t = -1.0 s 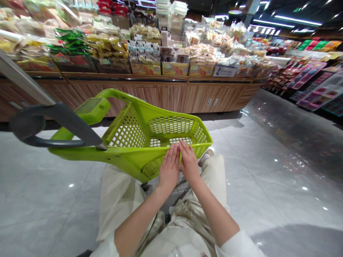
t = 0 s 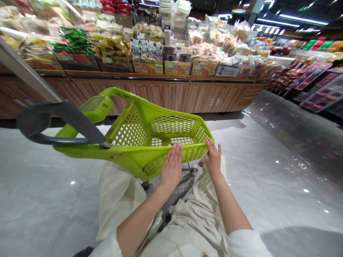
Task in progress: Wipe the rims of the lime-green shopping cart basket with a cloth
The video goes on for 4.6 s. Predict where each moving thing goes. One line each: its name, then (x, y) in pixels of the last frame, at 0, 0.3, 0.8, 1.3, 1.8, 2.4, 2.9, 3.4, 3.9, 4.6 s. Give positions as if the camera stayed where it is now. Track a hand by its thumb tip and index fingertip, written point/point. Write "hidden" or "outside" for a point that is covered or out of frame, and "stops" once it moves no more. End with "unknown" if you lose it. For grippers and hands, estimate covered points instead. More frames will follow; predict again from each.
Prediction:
lime-green shopping cart: (154, 135) (154, 135) (154, 135) (154, 135) (154, 135) (154, 135) (154, 135) (155, 134) (156, 129) (154, 126)
small white cloth: (207, 140) (189, 142) (211, 142) (193, 142) (195, 142) (197, 142) (214, 143) (215, 141) (208, 146) (178, 148)
left hand: (178, 163)/(181, 146) (179, 162)/(181, 146) (179, 163)/(181, 146) (178, 163)/(182, 146) (179, 162)/(180, 146) (180, 161)/(181, 146) (179, 162)/(182, 146) (178, 160)/(182, 144) (168, 153)/(170, 137) (159, 169)/(156, 152)
right hand: (209, 153)/(205, 139) (192, 155)/(187, 140) (213, 152)/(210, 138) (200, 154)/(191, 141) (187, 155)/(179, 142) (200, 154)/(194, 141) (218, 154)/(212, 142) (219, 152)/(212, 141) (211, 154)/(205, 146) (185, 156)/(175, 146)

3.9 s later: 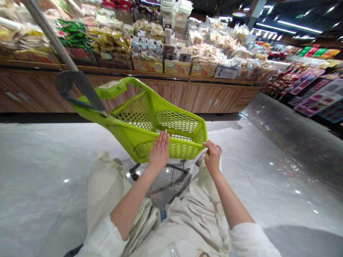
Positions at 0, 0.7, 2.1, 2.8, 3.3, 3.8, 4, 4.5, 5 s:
small white cloth: (205, 145) (176, 146) (180, 145) (186, 142) (181, 144) (184, 143) (185, 143) (169, 148) (176, 145)
left hand: (166, 150)/(169, 134) (156, 166)/(155, 150) (162, 168)/(163, 151) (159, 167)/(164, 149) (158, 167)/(163, 150) (159, 168)/(163, 150) (159, 168)/(163, 150) (161, 168)/(164, 150) (164, 168)/(167, 150)
right hand: (208, 152)/(202, 145) (182, 154)/(173, 144) (188, 155)/(179, 145) (192, 152)/(185, 140) (187, 154)/(179, 143) (172, 162)/(163, 148) (191, 153)/(183, 141) (175, 159)/(166, 147) (181, 156)/(173, 144)

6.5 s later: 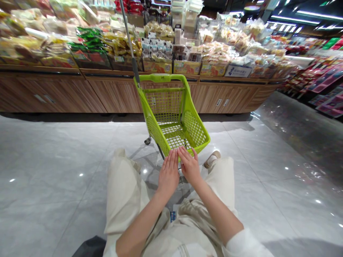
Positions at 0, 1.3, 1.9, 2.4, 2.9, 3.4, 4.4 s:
small white cloth: hidden (181, 150) (186, 148) (191, 147) (206, 141) (206, 141) (187, 149)
right hand: (184, 163)/(175, 149) (186, 162)/(177, 150) (186, 162)/(178, 148) (195, 160)/(189, 145) (208, 152)/(203, 140) (210, 151)/(204, 140) (195, 163)/(185, 149)

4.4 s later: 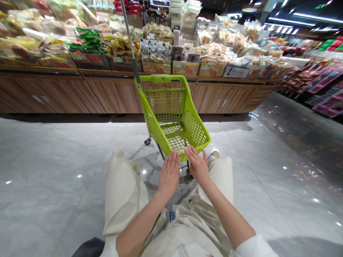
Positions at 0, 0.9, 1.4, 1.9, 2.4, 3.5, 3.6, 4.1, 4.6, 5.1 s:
small white cloth: (186, 149) (207, 139) (183, 149) (194, 146) (207, 140) hidden hidden (201, 144) (199, 144) hidden
right hand: (195, 162)/(184, 149) (211, 151)/(206, 138) (190, 160)/(181, 149) (198, 157)/(192, 144) (212, 151)/(205, 139) (187, 163)/(180, 149) (187, 163)/(177, 150) (203, 155)/(198, 142) (207, 154)/(198, 143) (187, 165)/(179, 149)

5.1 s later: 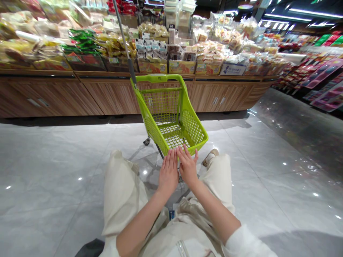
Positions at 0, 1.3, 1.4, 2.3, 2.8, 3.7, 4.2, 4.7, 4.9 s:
small white cloth: hidden (205, 139) (199, 142) (187, 145) (204, 139) (200, 141) (196, 142) (191, 145) (189, 146)
right hand: (184, 164)/(175, 148) (210, 152)/(205, 136) (202, 155)/(196, 139) (191, 160)/(185, 144) (210, 150)/(204, 137) (203, 154)/(198, 139) (204, 153)/(196, 140) (184, 164)/(174, 149) (199, 157)/(188, 144)

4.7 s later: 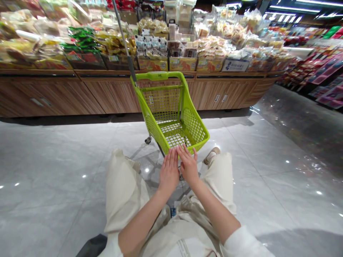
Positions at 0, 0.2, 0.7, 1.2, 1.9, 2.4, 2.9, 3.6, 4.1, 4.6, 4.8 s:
small white cloth: (192, 143) (190, 144) (198, 141) (205, 137) (204, 138) (179, 149) (200, 142) (206, 138) (188, 145) stops
right hand: (185, 163)/(175, 148) (200, 155)/(189, 143) (185, 162)/(177, 146) (212, 149)/(205, 136) (211, 149)/(203, 136) (187, 162)/(176, 148) (203, 153)/(198, 139) (211, 152)/(205, 137) (198, 156)/(187, 144) (184, 158)/(175, 145) (195, 155)/(185, 145)

